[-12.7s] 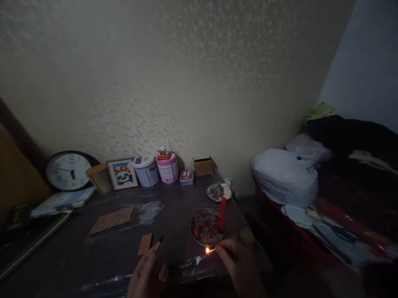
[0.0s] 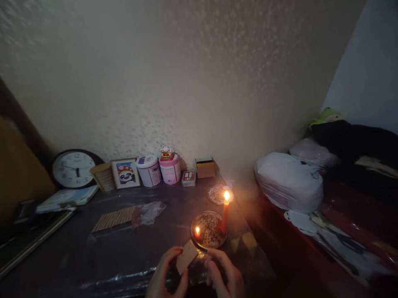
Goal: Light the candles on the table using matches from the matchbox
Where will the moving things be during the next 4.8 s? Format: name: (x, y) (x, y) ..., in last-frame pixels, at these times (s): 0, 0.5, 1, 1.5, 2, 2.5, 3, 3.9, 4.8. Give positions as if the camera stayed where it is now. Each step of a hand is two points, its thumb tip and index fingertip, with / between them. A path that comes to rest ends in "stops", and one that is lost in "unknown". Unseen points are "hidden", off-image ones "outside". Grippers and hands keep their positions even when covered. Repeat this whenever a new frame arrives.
brown cardboard matchbox: (187, 257) (200, 268) (200, 274) (199, 274) (198, 274) (198, 274) (199, 274) (202, 271) (200, 270)
left hand: (180, 266)/(179, 252) (192, 284)/(188, 260) (192, 293)/(189, 265) (192, 297)/(187, 263) (191, 296)/(187, 263) (191, 297)/(186, 264) (190, 295)/(187, 262) (192, 272)/(190, 268) (193, 280)/(190, 265)
right hand: (211, 260)/(204, 255) (209, 260)/(204, 263) (213, 265)/(210, 271) (211, 270)/(210, 272) (210, 269)/(209, 272) (212, 268)/(208, 273) (210, 287)/(208, 253) (207, 267)/(205, 273) (206, 287)/(203, 260)

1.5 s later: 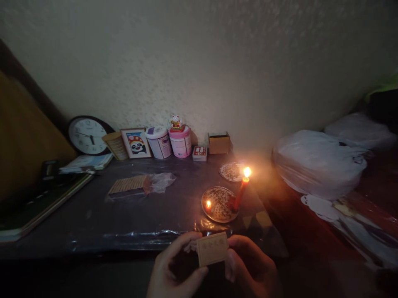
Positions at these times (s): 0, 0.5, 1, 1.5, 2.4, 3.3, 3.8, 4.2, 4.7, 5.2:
brown cardboard matchbox: (213, 249) (212, 248) (212, 248) (213, 249) (214, 245) (213, 244) (211, 247) (211, 243) (212, 243) (204, 234)
left hand: (204, 267)/(200, 237) (203, 266)/(199, 236) (202, 267)/(199, 237) (203, 266)/(199, 236) (205, 245)/(202, 240) (205, 251)/(202, 237) (205, 256)/(197, 242) (207, 255)/(200, 229) (207, 255)/(200, 233) (196, 236)/(192, 217)
right hand: (227, 248)/(225, 249) (226, 247)/(223, 248) (228, 247)/(222, 249) (225, 264)/(224, 231) (221, 242)/(218, 246) (219, 260)/(217, 235) (217, 268)/(213, 238) (222, 239)/(216, 232) (225, 236)/(220, 230) (222, 239)/(219, 234)

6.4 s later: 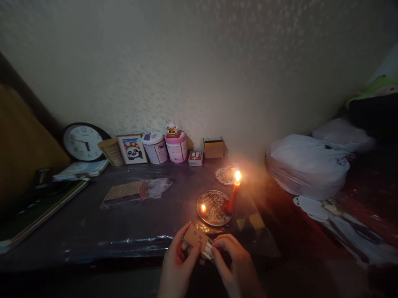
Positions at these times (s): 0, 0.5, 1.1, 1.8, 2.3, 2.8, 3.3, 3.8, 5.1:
brown cardboard matchbox: (197, 239) (198, 242) (195, 247) (192, 245) (190, 245) (191, 246) (202, 246) (208, 267) (205, 264)
wooden match: hidden hidden hidden (211, 241) (214, 239) (215, 237) (221, 233) (214, 238) (211, 252)
left hand: (201, 241)/(190, 223) (193, 234)/(194, 231) (187, 230)/(204, 229) (187, 231)/(205, 233) (186, 231)/(203, 231) (186, 231)/(203, 232) (201, 249)/(208, 234) (216, 295)/(213, 244) (216, 286)/(200, 234)
right hand: (215, 247)/(212, 255) (215, 244)/(211, 251) (216, 243)/(210, 250) (220, 238)/(216, 247) (222, 233)/(218, 246) (224, 232)/(218, 243) (228, 228)/(224, 235) (222, 233)/(220, 246) (218, 243)/(212, 253)

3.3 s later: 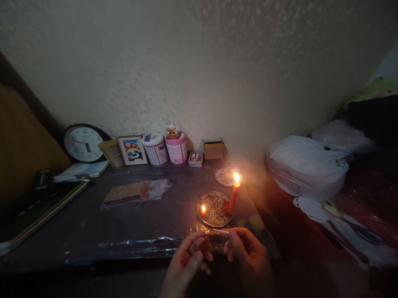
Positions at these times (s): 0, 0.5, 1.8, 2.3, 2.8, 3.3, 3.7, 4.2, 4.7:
brown cardboard matchbox: (202, 248) (208, 268) (205, 265) (212, 261) (214, 261) (213, 261) (207, 255) (203, 247) (204, 247)
wooden match: (221, 234) (214, 239) (211, 253) (214, 251) (215, 253) (215, 252) (230, 231) (228, 233) (220, 252)
left hand: (201, 250)/(208, 235) (216, 296)/(214, 245) (216, 287)/(200, 235) (214, 286)/(205, 235) (215, 293)/(211, 242) (214, 290)/(210, 242) (201, 277)/(208, 240) (196, 264)/(206, 237) (201, 265)/(205, 237)
right hand: (228, 229)/(224, 236) (222, 234)/(220, 248) (218, 244)/(212, 254) (223, 244)/(215, 253) (224, 246)/(217, 255) (223, 244)/(216, 255) (235, 227)/(232, 228) (235, 236)/(233, 232) (228, 252)/(223, 256)

